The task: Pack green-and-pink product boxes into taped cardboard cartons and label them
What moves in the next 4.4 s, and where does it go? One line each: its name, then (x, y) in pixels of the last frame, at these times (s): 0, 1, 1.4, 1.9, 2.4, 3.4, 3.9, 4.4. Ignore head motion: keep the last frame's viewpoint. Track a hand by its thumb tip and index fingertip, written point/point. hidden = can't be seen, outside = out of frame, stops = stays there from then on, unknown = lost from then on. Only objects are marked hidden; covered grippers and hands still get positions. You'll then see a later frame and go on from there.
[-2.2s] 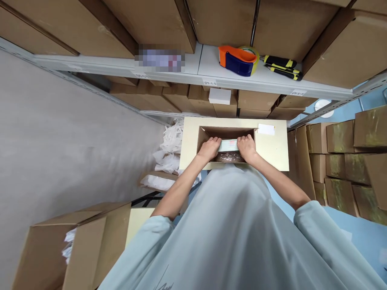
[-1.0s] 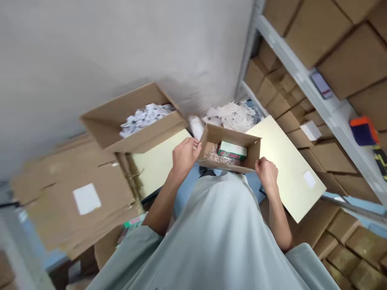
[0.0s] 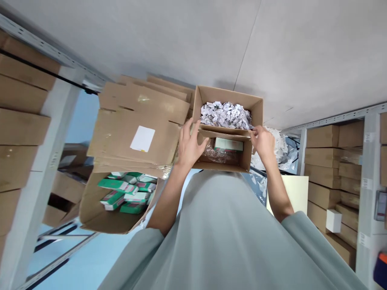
small brown cardboard carton: (223, 151) (223, 150) (221, 148) (222, 149) (221, 149) (221, 149) (232, 163) (282, 209)
green-and-pink product box: (229, 145) (229, 145) (229, 145) (229, 145) (229, 145) (229, 145) (236, 157) (280, 202)
crumpled white paper wad: hidden (239, 148) (237, 143) (237, 143) (237, 143) (237, 143) (244, 160) (275, 205)
crumpled white paper wad: hidden hidden hidden (242, 119) (234, 143) (218, 157) (227, 165) (269, 203)
left hand: (206, 138)/(201, 122) (209, 131)/(213, 127) (209, 130)/(212, 126) (209, 130)/(211, 126) (209, 131)/(211, 126) (201, 145)/(194, 131) (202, 160)/(200, 166) (264, 185)/(257, 184)
right hand: (250, 131)/(252, 131) (244, 148)/(242, 148) (245, 125)/(245, 122) (243, 127)/(242, 122) (239, 147)/(236, 142) (246, 157)/(252, 153) (256, 182)/(253, 184) (280, 235)/(272, 234)

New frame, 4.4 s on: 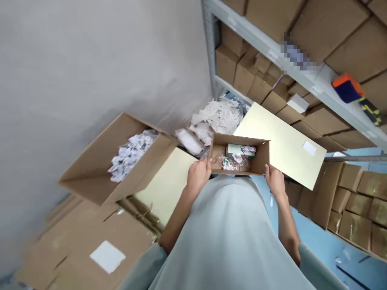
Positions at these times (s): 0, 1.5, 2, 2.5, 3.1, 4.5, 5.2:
small brown cardboard carton: (239, 155) (287, 140) (283, 140) (288, 138) stops
orange-and-blue tape dispenser: (347, 89) (347, 89) (347, 89) (347, 89) (344, 88) (317, 136) (330, 140)
left hand: (210, 160)/(211, 163) (285, 127)/(281, 126) (277, 130)/(274, 126) (281, 127)/(279, 126) (348, 95)/(347, 96) (328, 125)/(324, 122) (338, 133)/(330, 137)
right hand: (266, 166)/(264, 171) (295, 146)/(309, 145) (302, 145)/(304, 140) (304, 141)/(304, 136) (338, 95)/(339, 92) (309, 144)/(302, 139) (317, 151)/(314, 149)

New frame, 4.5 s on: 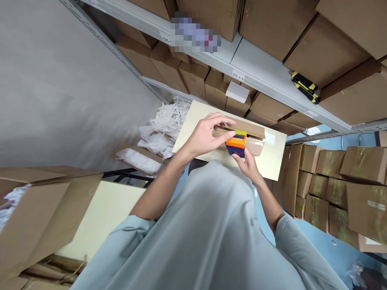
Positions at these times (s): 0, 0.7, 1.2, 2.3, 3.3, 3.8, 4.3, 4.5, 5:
orange-and-blue tape dispenser: (236, 143) (246, 149) (241, 154) (238, 131) (234, 132) (247, 137) (285, 148) (284, 150) (276, 152)
left hand: (234, 132)/(234, 125) (236, 147)/(236, 149) (221, 147)/(222, 149) (210, 127)/(210, 128) (219, 129)/(217, 128) (219, 129)/(217, 128) unknown
right hand: (232, 155)/(231, 145) (243, 161)/(241, 158) (243, 168)/(243, 167) (237, 133)/(243, 137) (231, 134)/(239, 137) (247, 140)/(251, 142) (287, 151)/(288, 155) (282, 153)/(285, 156) (274, 155)/(277, 154)

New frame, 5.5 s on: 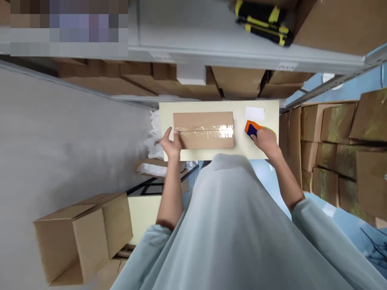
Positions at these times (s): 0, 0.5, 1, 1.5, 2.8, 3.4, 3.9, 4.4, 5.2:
small brown cardboard carton: (204, 130) (198, 138) (202, 131) (203, 130) (190, 136) (187, 134) stops
orange-and-blue tape dispenser: (256, 131) (193, 19) (196, 25) (196, 25) (196, 25) (192, 19) (196, 21) (225, 145) (242, 172)
left hand: (176, 132)/(172, 128) (203, 62)/(204, 40) (180, 131)/(174, 125) unknown
right hand: (251, 135)/(254, 135) (204, 45)/(199, 29) (228, 121)/(236, 102) (220, 131)/(233, 122) (212, 155)/(216, 154) (189, 42)/(197, 19) (194, 45)/(206, 23) (214, 162)/(218, 150) (237, 187)/(238, 173)

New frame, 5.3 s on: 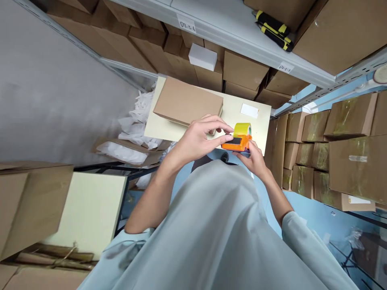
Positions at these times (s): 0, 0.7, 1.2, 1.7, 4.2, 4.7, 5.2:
small brown cardboard carton: (188, 104) (188, 104) (188, 104) (188, 104) (213, 108) (187, 116) (195, 113)
orange-and-blue tape dispenser: (238, 139) (242, 152) (234, 140) (231, 141) (241, 121) (214, 140) (205, 142)
left hand: (220, 133)/(219, 130) (198, 141)/(200, 143) (198, 131)/(198, 134) (200, 127)/(198, 127) (208, 128)/(204, 124) (169, 125)/(169, 115) (220, 115)/(211, 101)
right hand: (231, 152)/(234, 145) (238, 161)/(243, 158) (230, 146)/(233, 144) (228, 147)/(232, 144) (241, 127)/(241, 124) (216, 147)/(214, 146) (199, 151)/(194, 151)

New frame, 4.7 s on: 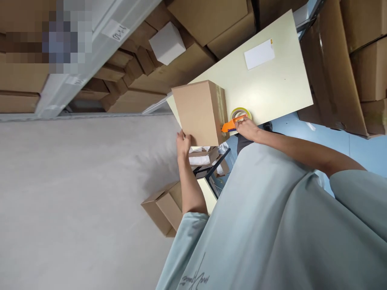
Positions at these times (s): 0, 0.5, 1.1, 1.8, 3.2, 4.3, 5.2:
small brown cardboard carton: (200, 114) (202, 108) (205, 108) (201, 109) (198, 109) (180, 119) (198, 111)
orange-and-blue tape dispenser: (236, 121) (229, 128) (270, 94) (243, 111) hidden outside outside
left hand: (192, 133)/(187, 125) (223, 90)/(206, 81) (229, 94)/(208, 80) (231, 115)/(220, 96) (230, 100)/(226, 86) (159, 80)/(161, 71) (222, 125)/(224, 113)
right hand: (241, 127)/(240, 126) (229, 140)/(226, 141) (273, 102)/(271, 97) (250, 115)/(246, 112) unknown

